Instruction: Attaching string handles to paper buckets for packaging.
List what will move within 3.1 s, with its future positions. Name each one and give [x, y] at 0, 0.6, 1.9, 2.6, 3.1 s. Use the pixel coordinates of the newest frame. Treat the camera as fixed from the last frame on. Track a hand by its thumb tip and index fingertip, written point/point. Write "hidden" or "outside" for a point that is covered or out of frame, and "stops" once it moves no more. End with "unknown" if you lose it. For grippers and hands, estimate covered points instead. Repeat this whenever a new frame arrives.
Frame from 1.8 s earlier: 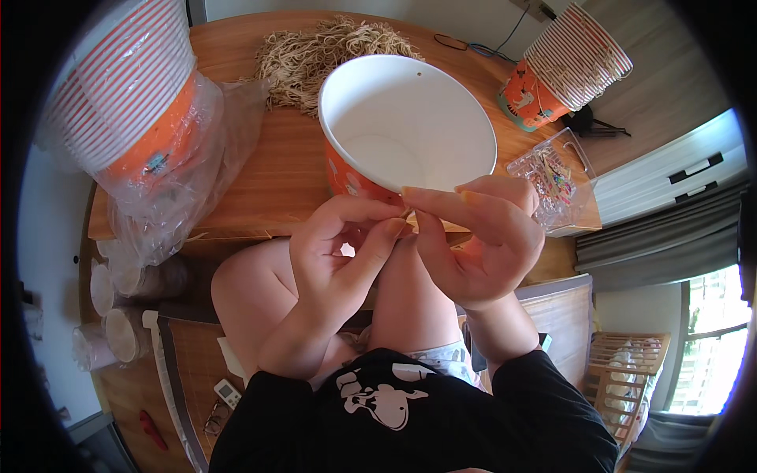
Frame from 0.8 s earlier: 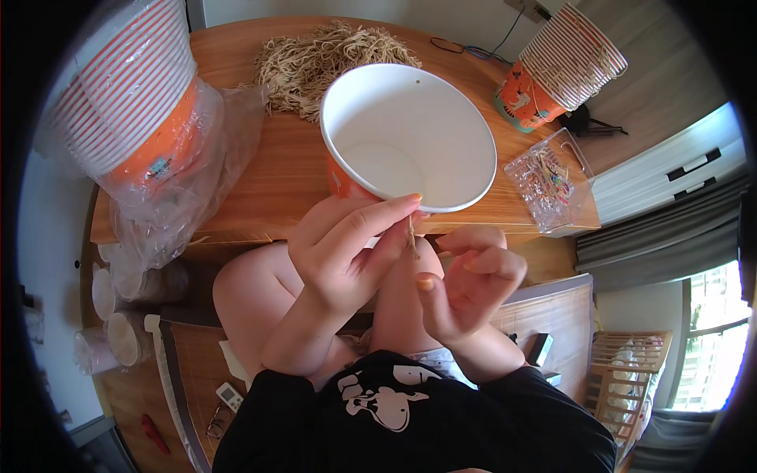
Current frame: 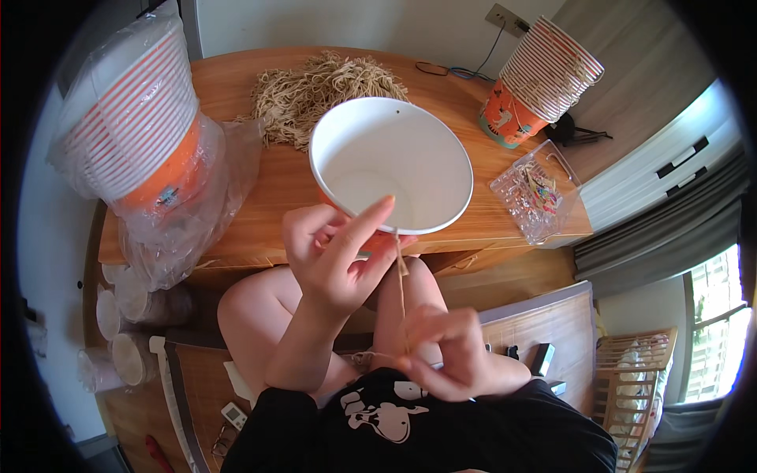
orange paper bucket with white inside: [389, 169] [419, 355] [415, 191] stops
beige string handle: [402, 302] [430, 330] [473, 242] [480, 216] [483, 213]
left hand: [395, 239]/[387, 214] [294, 349]/[336, 313] [329, 246]/[363, 262] [420, 318]/[424, 313] [414, 331]/[431, 320]
right hand: [399, 362]/[415, 343] [539, 365]/[526, 341] [453, 285]/[445, 272] [413, 329]/[413, 285] [432, 321]/[449, 303]

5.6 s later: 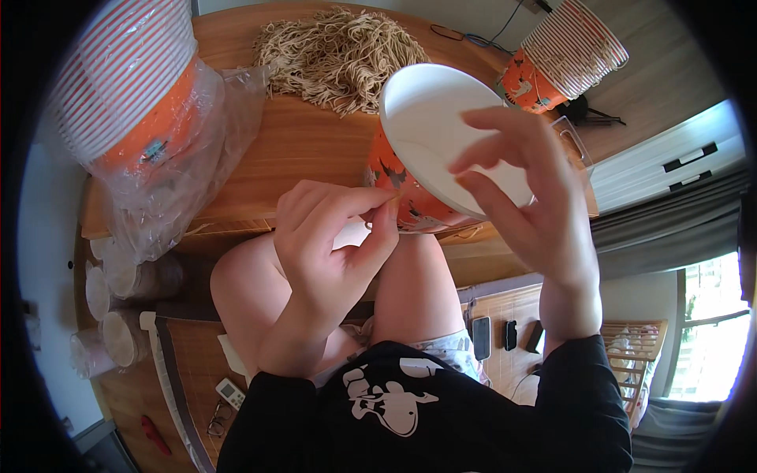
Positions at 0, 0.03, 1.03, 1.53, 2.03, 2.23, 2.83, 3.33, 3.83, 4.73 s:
orange paper bucket with white inside: [435, 148] [435, 148] [446, 150] [442, 142] [426, 139] [424, 137] [420, 133] [418, 119] stops
beige string handle: [397, 199] [396, 198] [520, 162] [519, 154] [509, 152] [508, 150] [503, 145] [491, 122] [480, 113] [483, 114]
left hand: [385, 208]/[385, 200] [387, 207]/[386, 200] [410, 224]/[414, 216] [407, 229]/[412, 210] [398, 222]/[399, 205] [400, 220]/[397, 203] [390, 214]/[389, 202] [386, 207]/[379, 191] [390, 211]/[387, 197] [393, 206]/[384, 190]
right hand: [473, 176]/[472, 115] [467, 176]/[461, 115] [416, 260]/[434, 256] [433, 257]/[468, 229] [417, 256]/[445, 235] [410, 265]/[444, 237] [425, 239]/[431, 226] [419, 214]/[416, 190] [428, 213]/[416, 194] [419, 201]/[436, 166]

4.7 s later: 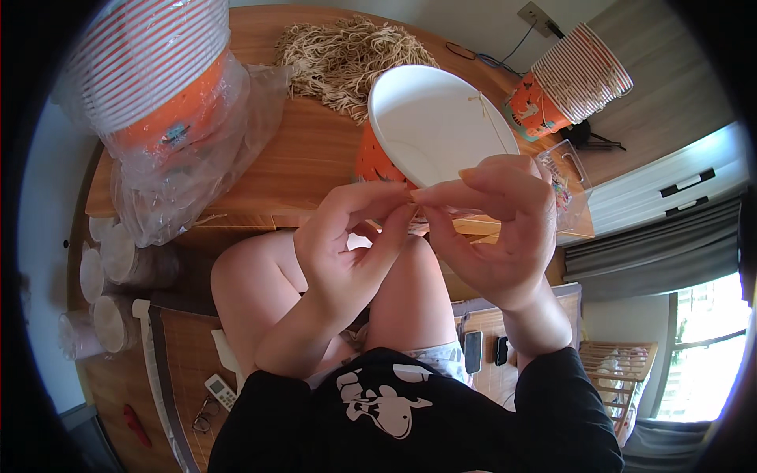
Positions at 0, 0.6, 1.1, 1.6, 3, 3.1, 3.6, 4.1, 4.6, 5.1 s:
orange paper bucket with white inside: [435, 132] [434, 130] [434, 131] [436, 131] [488, 157] [494, 159] [527, 166] [539, 182] [523, 169] [648, 36]
beige string handle: [497, 132] [498, 137] [499, 139] [500, 140] [529, 166] [530, 167] [533, 171] [498, 226] [467, 203] [656, 40]
left hand: [406, 211]/[400, 196] [401, 215]/[404, 200] [403, 220]/[404, 207] [411, 219]/[405, 201] [430, 218]/[447, 199] [430, 220]/[453, 203] [424, 223]/[449, 218] [415, 219]/[432, 216] [420, 199]/[429, 181] [655, 25]/[643, 9]
right hand: [431, 209]/[454, 176] [434, 202]/[452, 186] [424, 221]/[442, 206] [431, 213]/[442, 189] [467, 237]/[470, 229] [468, 237]/[475, 228] [467, 236]/[500, 230] [514, 231]/[541, 227] [476, 194]/[493, 165] [370, 267]/[369, 258]

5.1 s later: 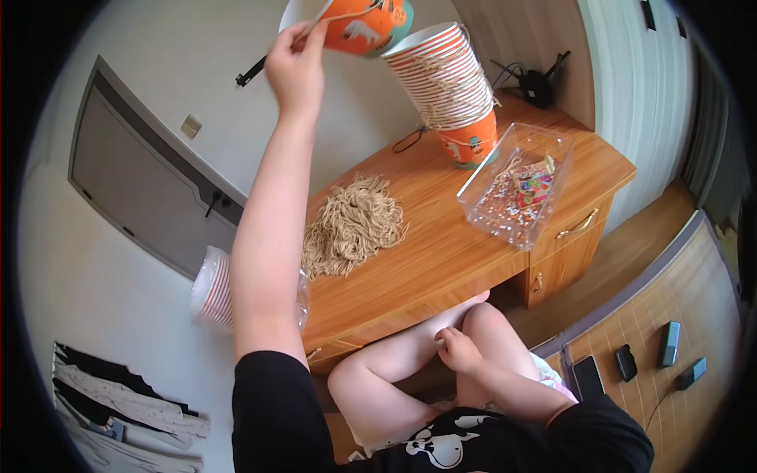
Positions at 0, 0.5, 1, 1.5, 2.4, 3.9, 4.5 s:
orange paper bucket with white inside: [352, 21] [420, 33] hidden hidden [377, 53] hidden hidden
orange paper bucket with white inside: hidden hidden hidden hidden [201, 279] [348, 291] [359, 294]
beige string handle: hidden hidden hidden hidden hidden [388, 285] [375, 331]
left hand: [323, 26]/[316, 29] [387, 35]/[376, 22] [200, 267]/[184, 254] [198, 294]/[206, 290] [189, 292]/[189, 289] [302, 311]/[317, 289] [396, 339]/[308, 309]
right hand: [439, 348]/[436, 342] [434, 363]/[435, 358] [434, 368]/[433, 364] [390, 221]/[395, 217] [398, 210]/[402, 218] [407, 314]/[389, 285] [395, 338]/[382, 333]

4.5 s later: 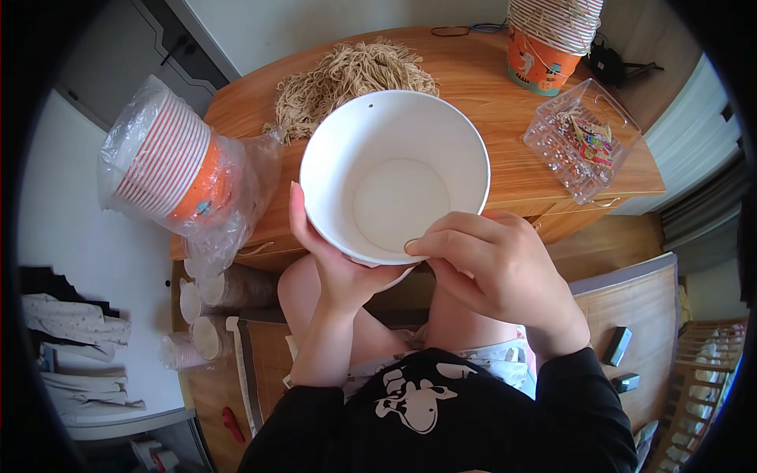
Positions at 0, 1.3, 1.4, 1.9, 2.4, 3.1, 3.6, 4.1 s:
orange paper bucket with white inside: [394, 180] [420, 190] [421, 189] [396, 173] [385, 191] [402, 175] [410, 171] [379, 153]
beige string handle: [410, 246] [432, 261] [437, 263] [460, 233] [460, 223] [466, 240] hidden hidden
left hand: [426, 261]/[297, 187] [437, 270]/[310, 164] [437, 271]/[316, 165] [390, 271]/[287, 215] [312, 358]/[281, 249] [402, 302]/[306, 257] [411, 250]/[293, 164] [468, 297]/[483, 294]
right hand: [440, 264]/[428, 252] [469, 274]/[451, 262] [469, 276]/[453, 263] [471, 292]/[477, 255] [476, 267]/[469, 257] [488, 265]/[487, 257] [610, 137]/[612, 125] [515, 236]/[511, 219]

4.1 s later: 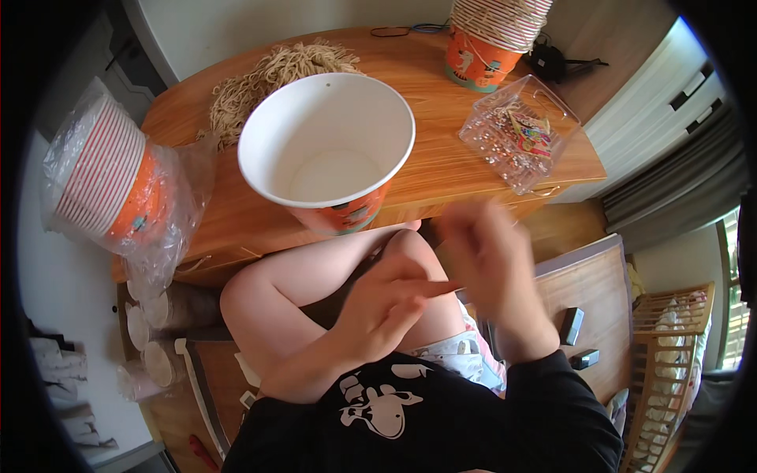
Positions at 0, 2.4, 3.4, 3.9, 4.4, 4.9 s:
beige string handle: hidden [352, 272] [334, 212] [328, 207] [318, 203] [335, 231]
left hand: [417, 294]/[431, 289] [350, 271]/[349, 271] [334, 213]/[332, 217] [337, 215]/[326, 216] [303, 214]/[328, 210] [317, 218]/[338, 207]
right hand: [460, 229]/[456, 212] [358, 269]/[344, 227] [355, 156]/[320, 123] [330, 182]/[293, 177] [347, 247]/[329, 209] [348, 254]/[378, 211]

